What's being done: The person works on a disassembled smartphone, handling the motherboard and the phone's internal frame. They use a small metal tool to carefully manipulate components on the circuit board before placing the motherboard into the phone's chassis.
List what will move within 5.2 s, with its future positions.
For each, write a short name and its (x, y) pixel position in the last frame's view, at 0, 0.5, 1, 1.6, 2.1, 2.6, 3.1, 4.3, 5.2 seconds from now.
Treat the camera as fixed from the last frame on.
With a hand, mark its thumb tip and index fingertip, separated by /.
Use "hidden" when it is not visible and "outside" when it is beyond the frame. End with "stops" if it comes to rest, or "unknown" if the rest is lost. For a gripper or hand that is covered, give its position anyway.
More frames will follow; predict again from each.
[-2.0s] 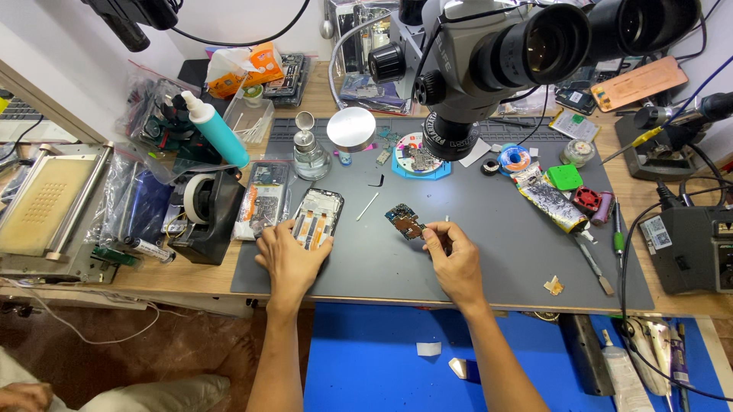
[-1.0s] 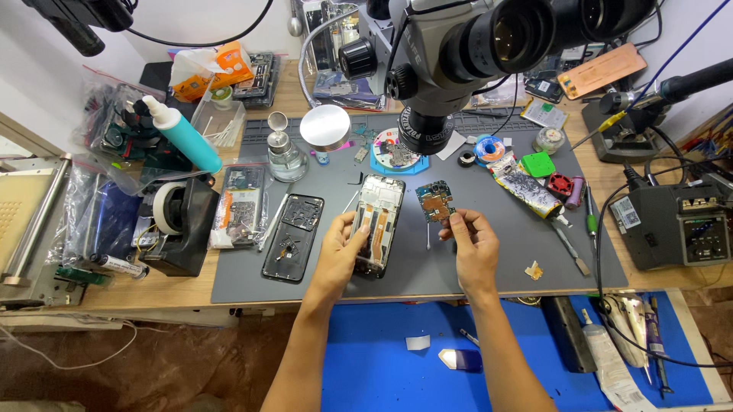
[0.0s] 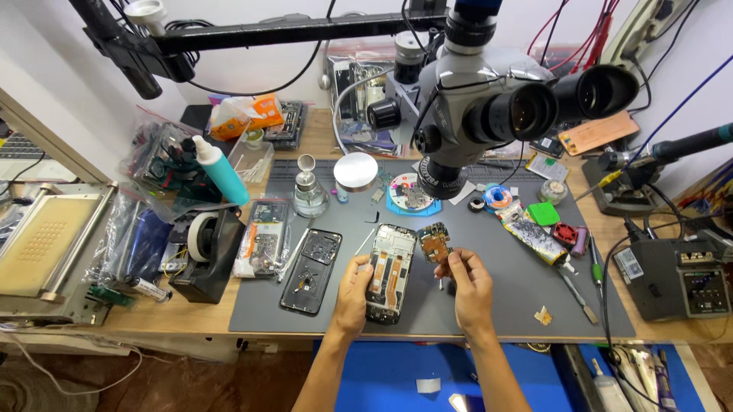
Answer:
smartphone internal frame: (389, 274) (387, 277) (392, 280) (392, 288) (394, 287) (398, 291) stops
motherboard with copper shield: (434, 243) (427, 248) (429, 249) (429, 248) (431, 238) (407, 251) (406, 256) (400, 261) (396, 261)
left hand: (371, 266)/(380, 258) (390, 272)/(382, 261) (386, 269)/(394, 254) (385, 275)/(398, 262) (399, 282)/(396, 253) (403, 278)/(402, 252) (396, 275)/(402, 251) (380, 265)/(395, 261) (381, 265)/(394, 257)
right hand: (455, 254)/(448, 255) (448, 261)/(441, 261) (449, 262)/(443, 262) (450, 260)/(443, 260) (453, 249)/(447, 250) (430, 245)/(427, 247) (427, 249)/(425, 252) (420, 253)/(417, 248) (415, 256)/(414, 250)

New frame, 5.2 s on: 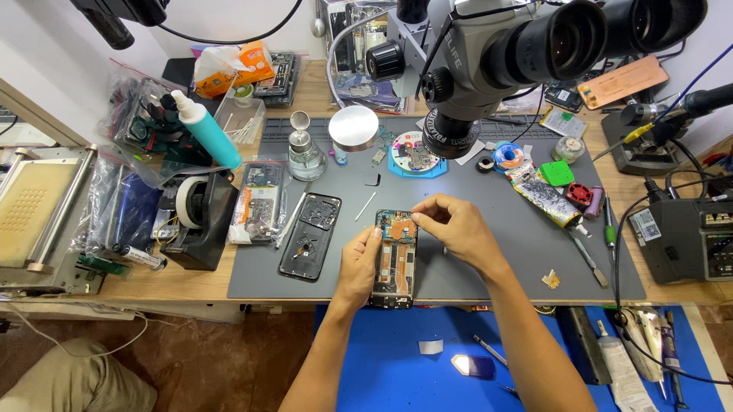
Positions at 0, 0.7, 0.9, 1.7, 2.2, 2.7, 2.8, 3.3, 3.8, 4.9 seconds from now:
left hand: (380, 230)/(394, 222) (376, 228)/(393, 222) (374, 228)/(390, 221) (385, 231)/(389, 226) (393, 235)/(387, 230) (392, 235)/(386, 231) (392, 234)/(386, 231) (393, 234)/(388, 230) (379, 241)/(391, 228) (389, 242)/(394, 228)
right hand: (416, 220)/(415, 214) (414, 213)/(413, 205) (412, 223)/(411, 205) (403, 236)/(407, 211) (400, 246)/(406, 220) (397, 246)/(405, 217) (398, 245)/(406, 216) (399, 245)/(399, 220) (399, 244)/(397, 224) (403, 244)/(397, 231)

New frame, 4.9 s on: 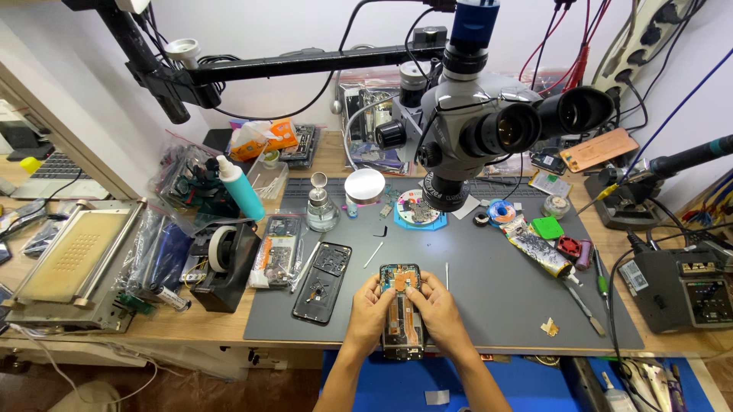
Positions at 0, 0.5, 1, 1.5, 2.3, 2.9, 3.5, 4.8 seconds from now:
motherboard with copper shield: (401, 278) (400, 278) (401, 278) (400, 278) (401, 279) (400, 279) (399, 279) (387, 271)
left hand: (396, 287)/(400, 274) (395, 286)/(401, 274) (396, 286)/(401, 273) (395, 286)/(402, 274) (396, 287)/(402, 275) (396, 288)/(400, 275) (401, 291)/(398, 269) (395, 285)/(384, 266)

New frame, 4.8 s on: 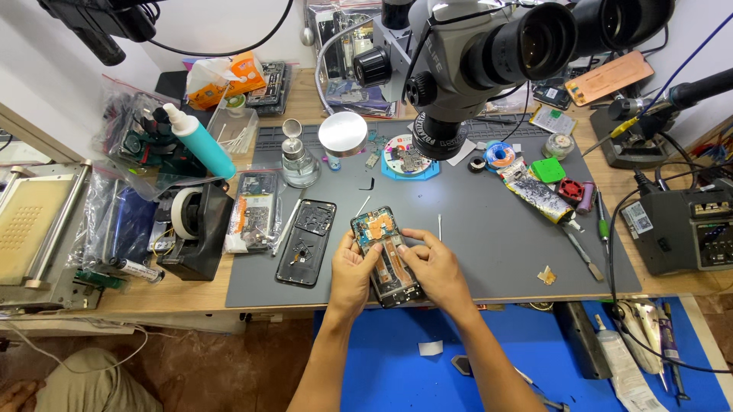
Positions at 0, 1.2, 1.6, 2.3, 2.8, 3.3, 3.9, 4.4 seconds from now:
motherboard with copper shield: (374, 227) (378, 226) (381, 226) (386, 229) stops
left hand: (384, 242)/(371, 222) (386, 246)/(374, 223) (390, 248)/(377, 225) (392, 248)/(382, 222) stops
right hand: (401, 249)/(401, 233) (400, 235)/(400, 226) (403, 234)/(403, 229) (404, 231)/(402, 222) (407, 233)/(408, 228) (404, 230)/(402, 225) (407, 228)/(404, 224) (409, 226)/(406, 222)

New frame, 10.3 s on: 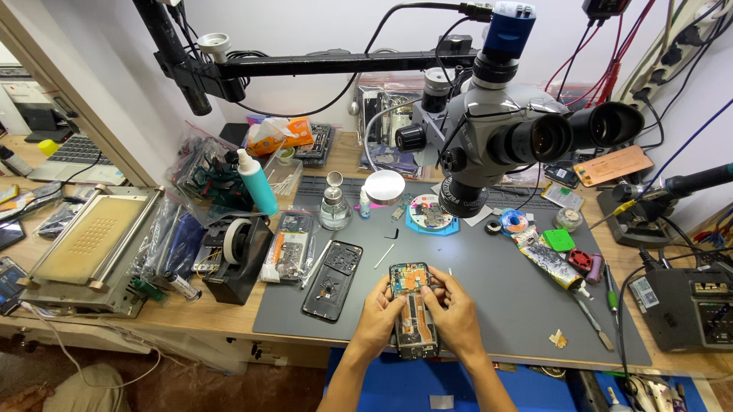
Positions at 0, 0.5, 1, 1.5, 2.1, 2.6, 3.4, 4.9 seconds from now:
smartphone internal frame: (413, 310) (414, 309) (421, 301) (417, 299) (413, 298) stops
motherboard with copper shield: (410, 278) (411, 278) (420, 269) (412, 268) (405, 267) (401, 265) (396, 268) (404, 267)
left hand: (408, 294)/(410, 273) (407, 293)/(410, 270) (415, 284)/(420, 260) (403, 287)/(400, 263) (398, 286)/(392, 261) (399, 282)/(399, 261) (391, 288)/(394, 269) (396, 284)/(404, 265)
right hand: (424, 290)/(426, 269) (422, 293)/(427, 265) (427, 289)/(438, 258) (440, 280)/(430, 265) (431, 291)/(429, 270) (427, 303)/(428, 289) (485, 284)/(479, 274) (487, 282)/(481, 275)

